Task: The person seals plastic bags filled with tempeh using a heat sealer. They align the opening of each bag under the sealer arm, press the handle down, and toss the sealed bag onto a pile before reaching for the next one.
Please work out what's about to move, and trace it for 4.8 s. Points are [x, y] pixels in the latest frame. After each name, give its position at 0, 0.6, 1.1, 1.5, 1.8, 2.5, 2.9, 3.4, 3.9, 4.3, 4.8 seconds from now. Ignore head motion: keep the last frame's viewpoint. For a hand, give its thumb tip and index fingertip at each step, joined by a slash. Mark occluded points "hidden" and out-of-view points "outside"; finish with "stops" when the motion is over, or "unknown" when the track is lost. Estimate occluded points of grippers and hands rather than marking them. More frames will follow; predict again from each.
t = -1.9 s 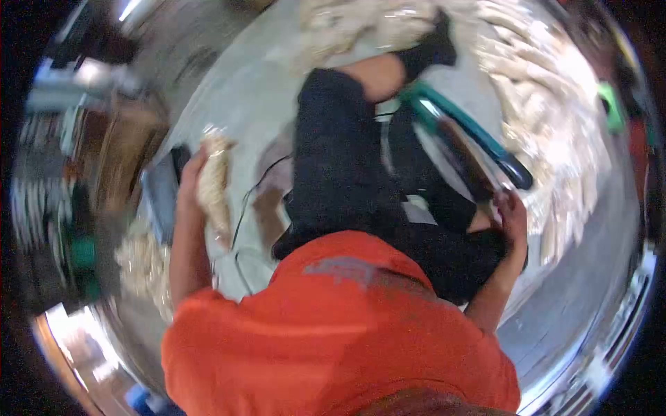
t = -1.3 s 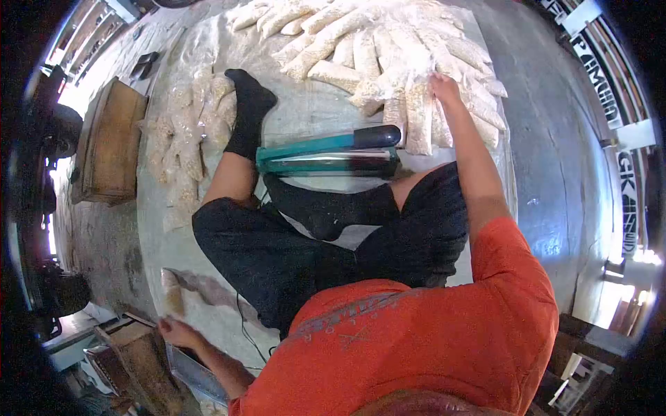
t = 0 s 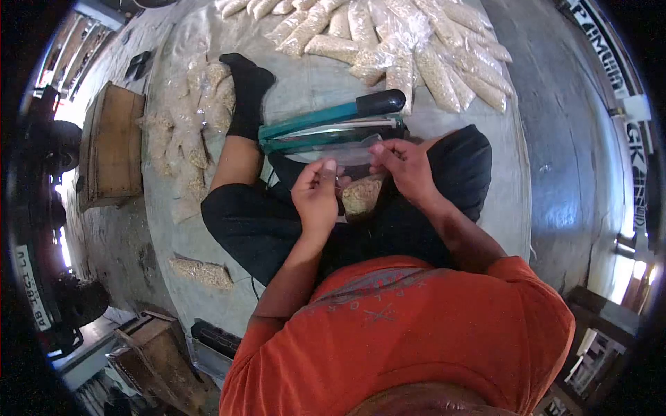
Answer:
clear plastic bag of tempeh soybeans: [359, 189] [364, 186] [368, 186] [371, 182] [370, 180] [360, 182] stops
left hand: [332, 162]/[335, 160] [335, 151]/[338, 148] [340, 158]/[342, 156] [349, 150]/[351, 148] [346, 144]/[350, 145] [341, 134]/[346, 136] [337, 135]/[341, 137] [337, 132]/[340, 135] [336, 132]/[341, 135] [335, 131]/[340, 136] [336, 133]/[340, 142]
right hand: [377, 146]/[373, 151] [382, 131]/[380, 132] [392, 136]/[392, 131] [408, 123]/[409, 118] [395, 126]/[385, 135] [378, 127]/[374, 131] [374, 127]/[371, 132] [371, 126]/[369, 132] [373, 124]/[373, 132] [399, 117]/[415, 107] [374, 129]/[382, 134]

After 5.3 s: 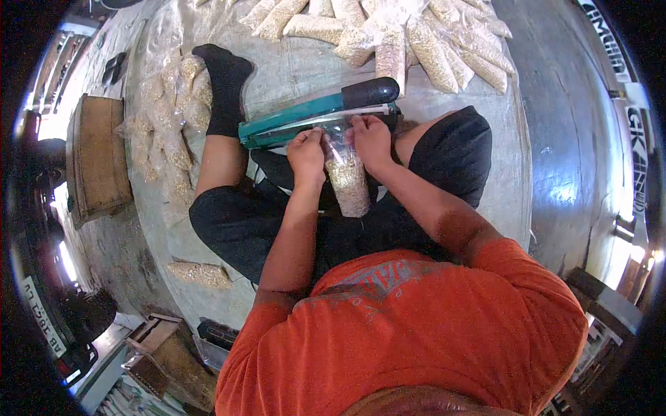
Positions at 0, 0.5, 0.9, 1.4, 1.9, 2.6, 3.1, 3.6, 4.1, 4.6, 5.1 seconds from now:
right hand: [355, 115]/[352, 123] [360, 115]/[359, 120] [360, 115]/[359, 119] [361, 115]/[360, 121] [364, 115]/[365, 121] [358, 115]/[359, 121] [358, 112]/[357, 121] [360, 113]/[357, 121] [360, 113]/[357, 121] [376, 115]/[384, 114] [375, 113]/[376, 101]

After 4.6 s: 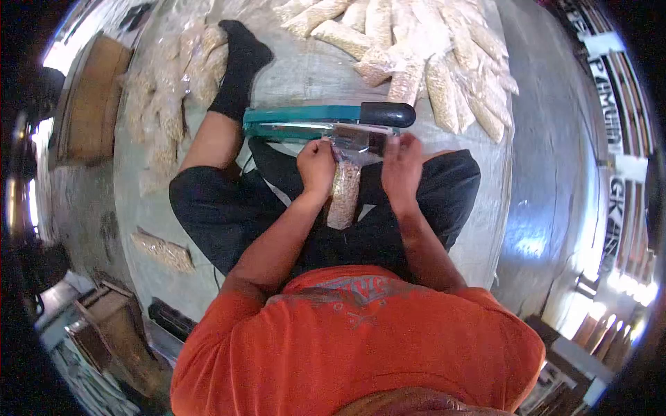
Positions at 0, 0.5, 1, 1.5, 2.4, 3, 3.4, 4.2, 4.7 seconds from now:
clear plastic bag of tempeh soybeans: [344, 185] [345, 187] [344, 187] [343, 187] [343, 187] [341, 190] [341, 190] [343, 192] [218, 241]
left hand: [326, 137]/[333, 147] [326, 137]/[332, 148] [325, 135]/[334, 146] [325, 135]/[332, 145] [326, 134]/[334, 146] [325, 137]/[332, 144] [327, 138]/[332, 140] [329, 140]/[336, 140] [179, 209]/[204, 174]
right hand: [385, 136]/[390, 137] [385, 134]/[389, 123] [384, 133]/[386, 124] [382, 133]/[385, 124] [383, 134]/[385, 125] [372, 141]/[386, 117] [376, 144]/[384, 141] [368, 138]/[367, 136] [319, 246]/[317, 206]

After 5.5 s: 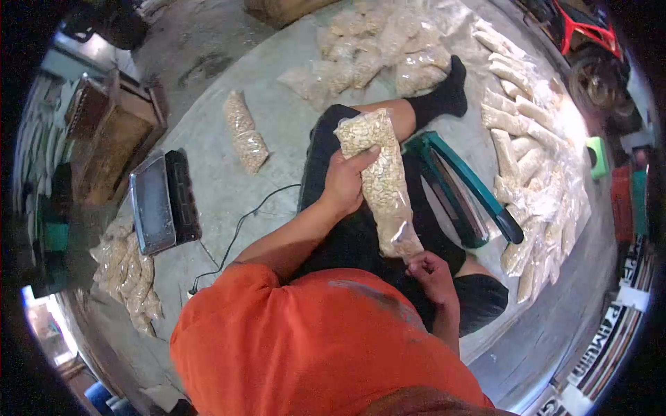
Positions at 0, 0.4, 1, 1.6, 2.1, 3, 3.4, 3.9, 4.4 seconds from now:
clear plastic bag of tempeh soybeans: [381, 182] [212, 95] [235, 133] [229, 135] [234, 135] stops
clear plastic bag of tempeh soybeans: [519, 241] [519, 241] [516, 222] [530, 263] [464, 273] [502, 269] [503, 270] [502, 279] [505, 279]
left hand: [379, 148]/[386, 140] [212, 84]/[206, 69] [230, 130]/[210, 125] [276, 126]/[256, 115] [443, 279]/[452, 262] [471, 234]/[471, 227] [471, 243]/[474, 234] [464, 252]/[468, 249] [469, 240]/[470, 238]
right hand: [410, 265]/[409, 259] [487, 263]/[484, 261] [535, 199]/[534, 203] [561, 282]/[556, 282] [462, 275]/[470, 277] [492, 261]/[492, 255] [493, 266]/[494, 265] [472, 268]/[473, 268] [491, 268]/[491, 266]

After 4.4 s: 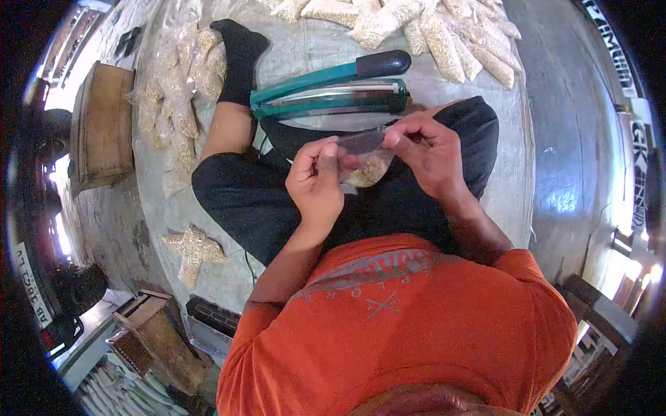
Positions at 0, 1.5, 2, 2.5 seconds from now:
clear plastic bag of tempeh soybeans: [365, 163] [360, 148] stops
left hand: [331, 146]/[334, 140] [335, 119]/[332, 120] [330, 98]/[332, 103] [328, 95]/[333, 99]
right hand: [390, 134]/[390, 132] [388, 103]/[381, 104] [381, 90]/[381, 92] [372, 86]/[371, 92]

